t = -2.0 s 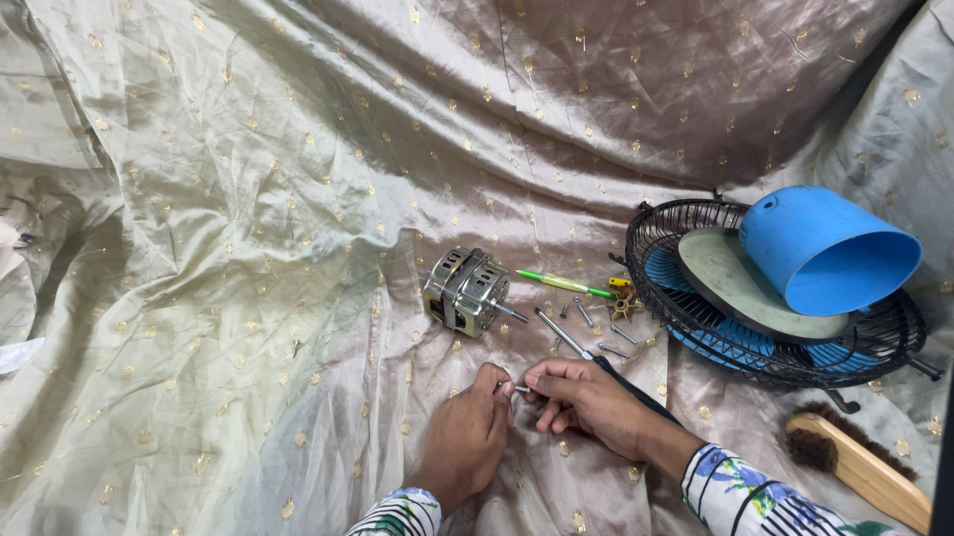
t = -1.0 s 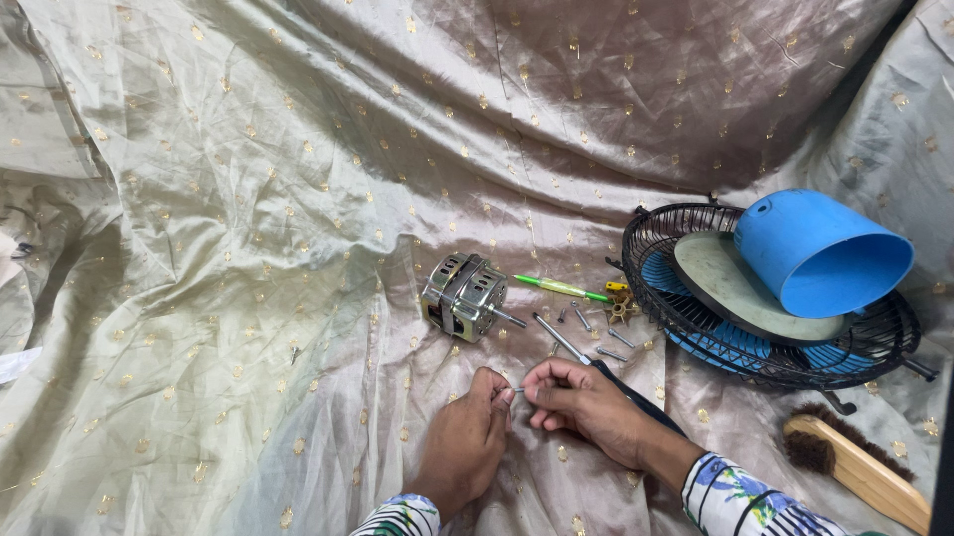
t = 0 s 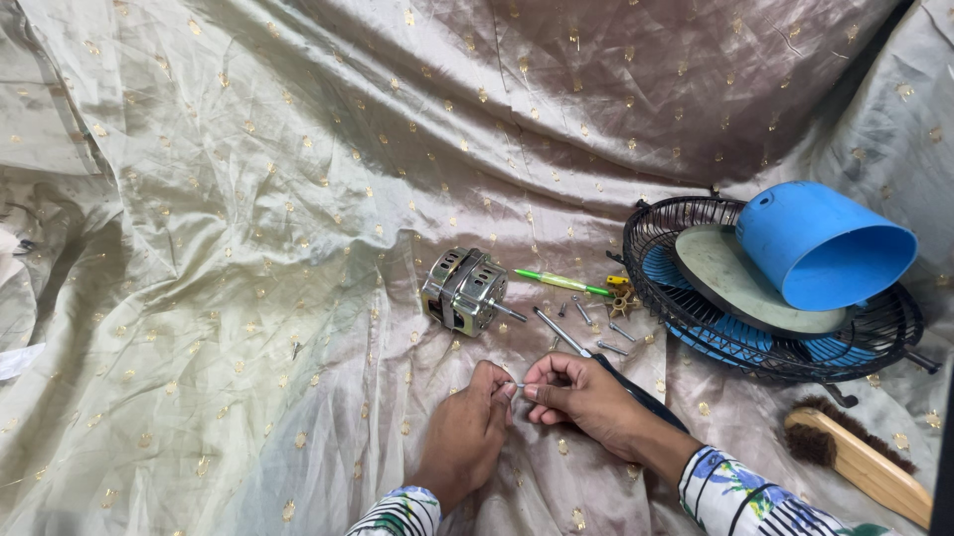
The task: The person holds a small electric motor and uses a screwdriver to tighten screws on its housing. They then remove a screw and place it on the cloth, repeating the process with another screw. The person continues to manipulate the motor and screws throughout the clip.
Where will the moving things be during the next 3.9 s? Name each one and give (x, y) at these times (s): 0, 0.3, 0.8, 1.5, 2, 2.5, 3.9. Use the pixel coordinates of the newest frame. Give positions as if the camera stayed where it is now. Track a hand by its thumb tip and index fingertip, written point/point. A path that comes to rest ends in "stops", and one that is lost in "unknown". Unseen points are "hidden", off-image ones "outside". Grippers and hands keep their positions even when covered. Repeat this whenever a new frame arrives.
left hand: (507, 390)/(503, 390) (505, 389)/(503, 385) (505, 389)/(501, 387) (505, 390)/(503, 388) (505, 391)/(503, 389) (504, 387)/(505, 380) (503, 353)/(496, 380)

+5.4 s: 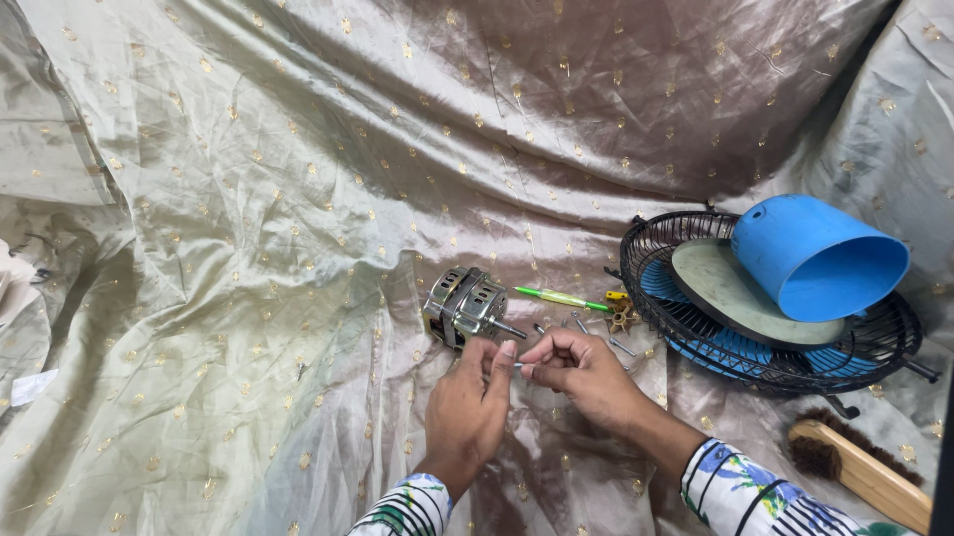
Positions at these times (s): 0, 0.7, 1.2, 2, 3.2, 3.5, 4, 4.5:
small metal electric motor: (465, 308) (465, 308) (465, 308) (465, 308) (465, 308) (465, 308) (475, 306) (489, 320)
long silver screw: (519, 365) (519, 368) (517, 359) (512, 364) (524, 333) (539, 314) (526, 287) (523, 299)
left hand: (507, 349)/(496, 361) (504, 360)/(505, 380) (505, 351)/(501, 366) (501, 350)/(494, 373) (474, 333)/(474, 350) (472, 304)/(468, 307) (431, 254)/(427, 272) (445, 301)/(450, 317)
right hand: (526, 373)/(527, 364) (525, 376)/(525, 367) (528, 362)/(526, 373) (523, 366)/(515, 372) (531, 352)/(524, 329) (539, 323)/(535, 321) (527, 292)/(514, 299) (522, 304)/(510, 305)

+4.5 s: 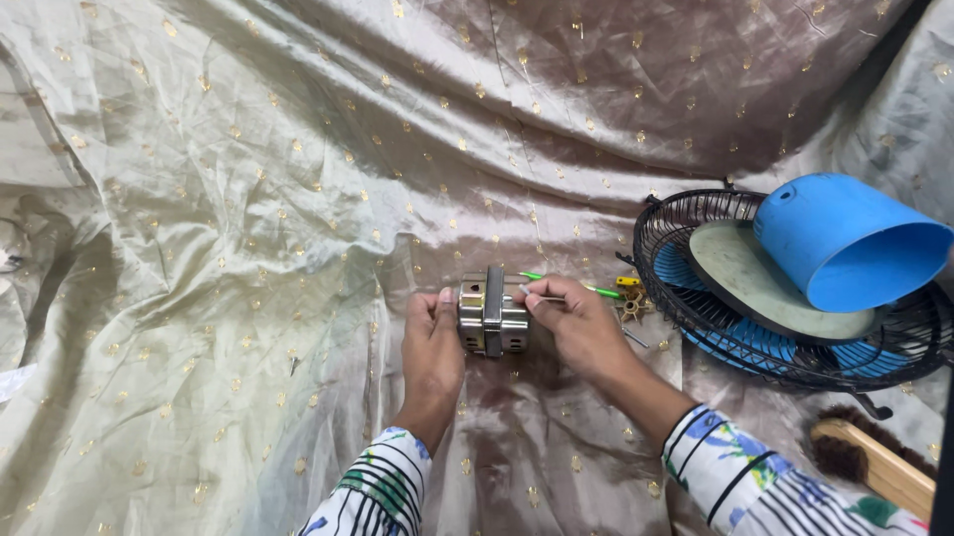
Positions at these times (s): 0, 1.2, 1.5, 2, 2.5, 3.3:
long silver screw: (526, 292) (506, 325) stops
left hand: (446, 292)/(452, 309) (472, 330)/(468, 328) stops
right hand: (526, 297)/(513, 298) (512, 331)/(513, 321) (513, 336)/(511, 312) (520, 341)/(504, 315) (518, 336)/(506, 321) (517, 335)/(507, 313)

